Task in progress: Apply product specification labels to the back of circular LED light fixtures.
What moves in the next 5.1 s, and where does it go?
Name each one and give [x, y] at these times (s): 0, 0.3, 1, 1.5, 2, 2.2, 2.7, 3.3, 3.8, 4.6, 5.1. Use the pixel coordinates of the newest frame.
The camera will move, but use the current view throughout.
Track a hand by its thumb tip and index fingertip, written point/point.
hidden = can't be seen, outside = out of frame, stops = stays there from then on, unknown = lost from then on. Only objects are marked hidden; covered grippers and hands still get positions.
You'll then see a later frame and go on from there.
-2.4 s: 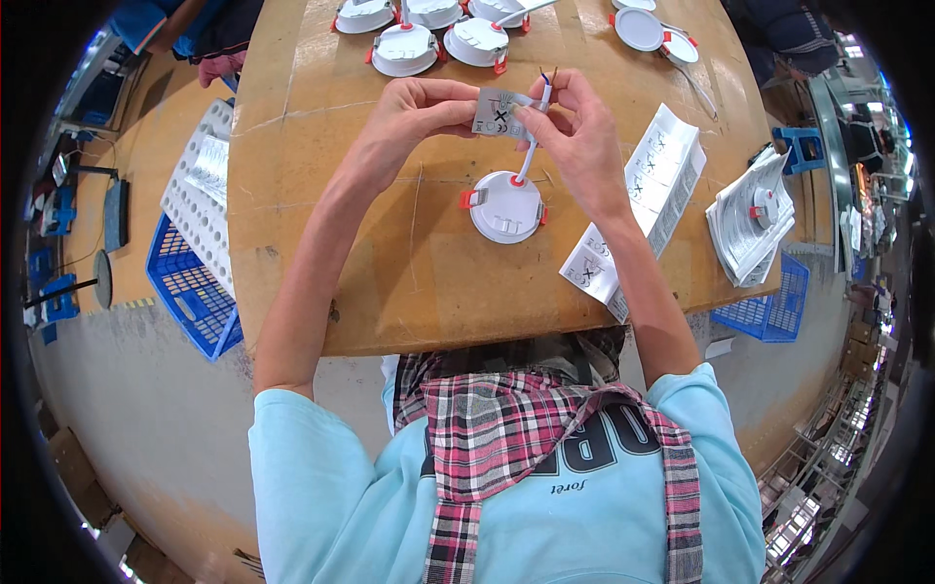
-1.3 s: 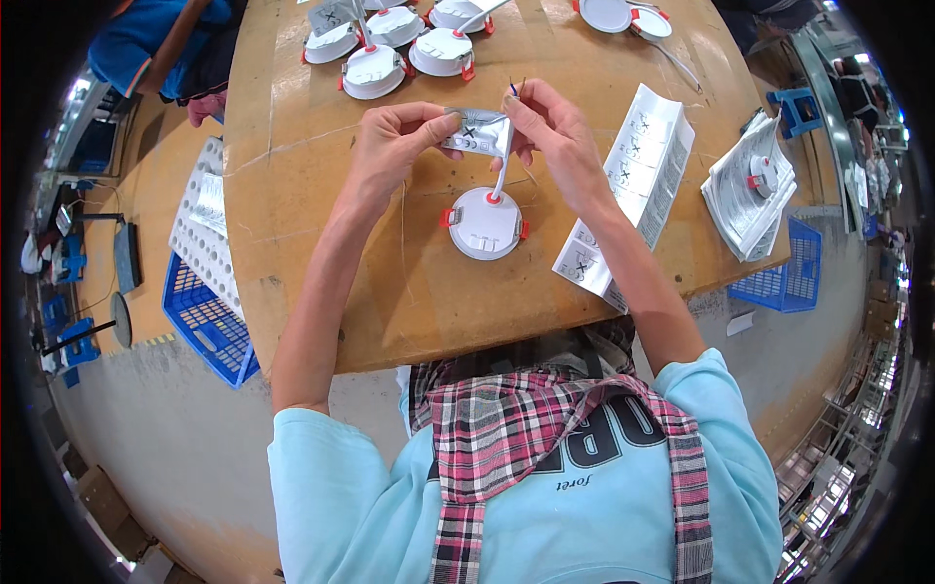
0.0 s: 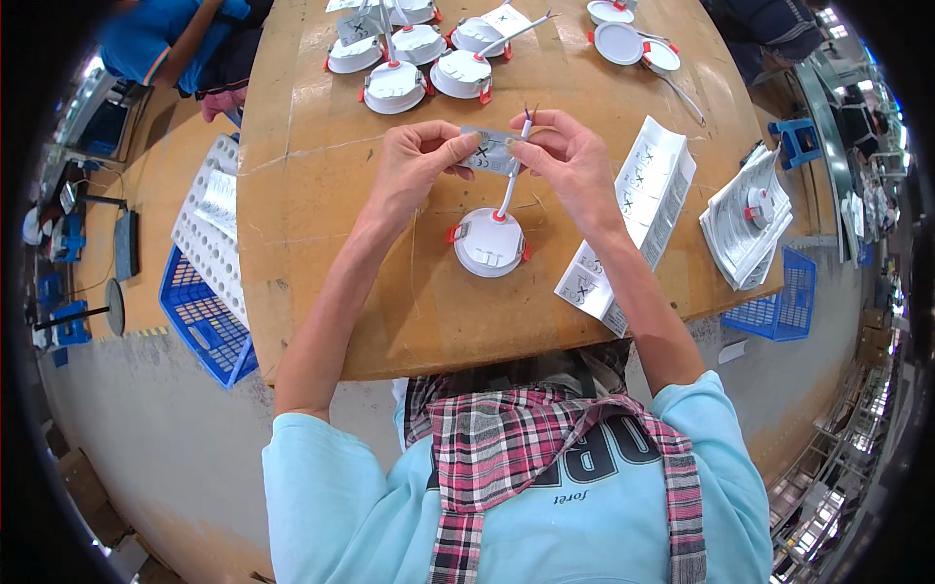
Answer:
round white LED light fixture with red clips and cable: [489, 242] [474, 220] [504, 269] [493, 231] [514, 146] [499, 146] [497, 262] stops
silver printed specification label: [489, 150] [459, 128] [531, 156] [491, 120] [554, 256] [542, 251] [463, 155] [474, 166] [506, 175] [520, 168] [520, 165]
left hand: [474, 139]/[476, 147] [439, 122]/[448, 127] [525, 219]/[527, 244] [516, 196]/[514, 196] [524, 177]/[556, 155] [512, 176]/[549, 155] [509, 221]/[510, 209] [460, 195]/[458, 185] [482, 204]/[496, 185] [519, 145]/[518, 157] [507, 137]/[508, 135]
right hand: [517, 142]/[516, 129] [531, 136]/[519, 135] [535, 159]/[525, 118] [638, 106]/[611, 107] [641, 141]/[623, 146] [638, 168]/[626, 162] [573, 217]/[583, 116] [512, 166]/[509, 154] [508, 205]/[519, 184] [550, 182]/[539, 179] [546, 184]/[535, 184]

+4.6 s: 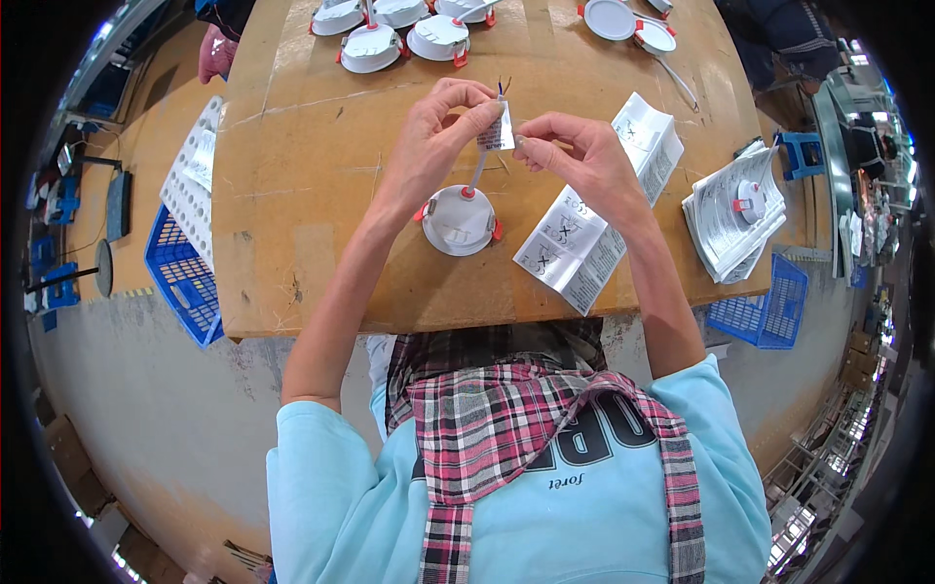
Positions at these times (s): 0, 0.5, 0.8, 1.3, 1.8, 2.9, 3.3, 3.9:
round white LED light fixture with red clips and cable: [460, 220] [459, 220] [467, 219] [467, 220] [462, 236] stops
silver printed specification label: [497, 130] [497, 127] [492, 122] [494, 126] [489, 138] [486, 144] [481, 142] [486, 152]
left hand: [495, 106]/[496, 119] [485, 97]/[488, 97] [475, 148]/[476, 130] [476, 158]/[475, 146] [464, 159]/[472, 151] [464, 156]/[473, 157] [465, 160]/[461, 155] [466, 156]/[460, 163]
right hand: [526, 145]/[516, 142] [521, 147]/[512, 147] [511, 147]/[501, 149] [501, 150]/[495, 145] [495, 159]/[486, 158] [498, 170]/[492, 161] [494, 172]/[488, 163] [488, 175]/[495, 181]

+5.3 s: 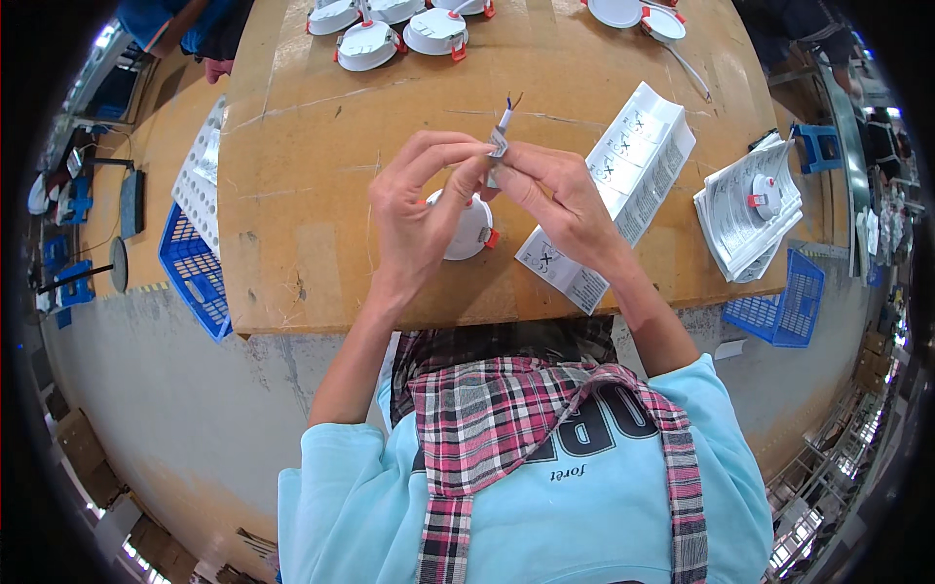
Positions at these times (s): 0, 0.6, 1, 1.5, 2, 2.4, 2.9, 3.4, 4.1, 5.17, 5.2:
round white LED light fixture with red clips and cable: [460, 225] [459, 236] [458, 219] [458, 229] [462, 223] [473, 222] [469, 209] [460, 199] stops
silver printed specification label: [497, 152] [493, 169] [482, 157] [495, 166] [473, 142] [495, 142] [515, 160] [587, 216] [492, 204] [462, 142] [462, 139]
left hand: [486, 166]/[484, 149] [472, 158]/[474, 156] [427, 124]/[447, 130] [442, 124]/[465, 132] [436, 114]/[462, 106] [440, 159]/[440, 131] [476, 172]/[467, 168] [455, 160]/[448, 168] [483, 199]/[477, 181] [436, 130]/[438, 124] [435, 128]/[437, 123]
right hand: [502, 170]/[486, 172] [499, 176]/[505, 176] [532, 193]/[534, 193] [583, 190]/[573, 176] [493, 162]/[482, 143] [510, 154]/[511, 132] [535, 132]/[539, 117] [591, 210]/[591, 198] [536, 214]/[545, 198] [491, 135]/[491, 119] [491, 134]/[490, 118]

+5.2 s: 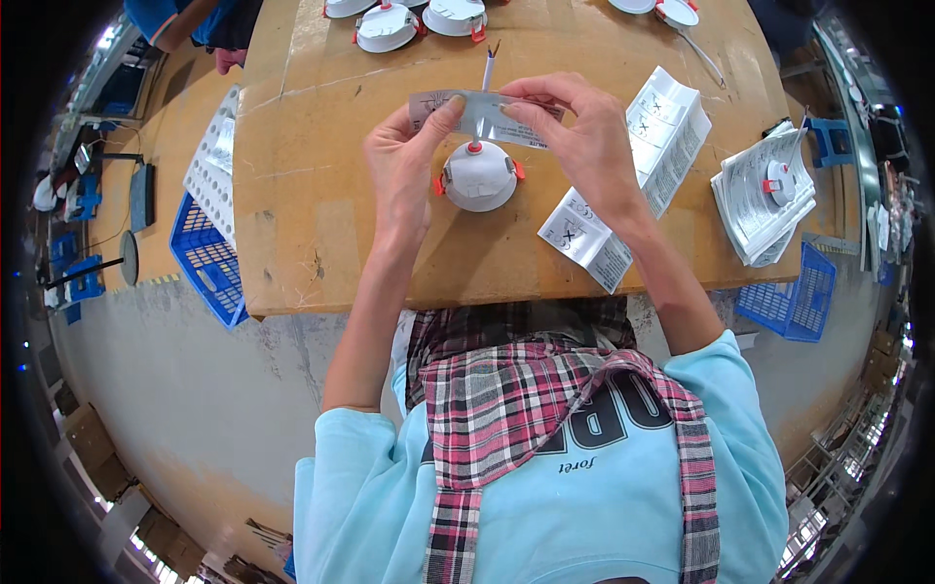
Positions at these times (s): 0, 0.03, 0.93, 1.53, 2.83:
left hand: [459, 104]/[461, 100] [458, 103]/[460, 99] [453, 93]/[459, 89] [465, 90]/[475, 90] [475, 91]/[488, 98]

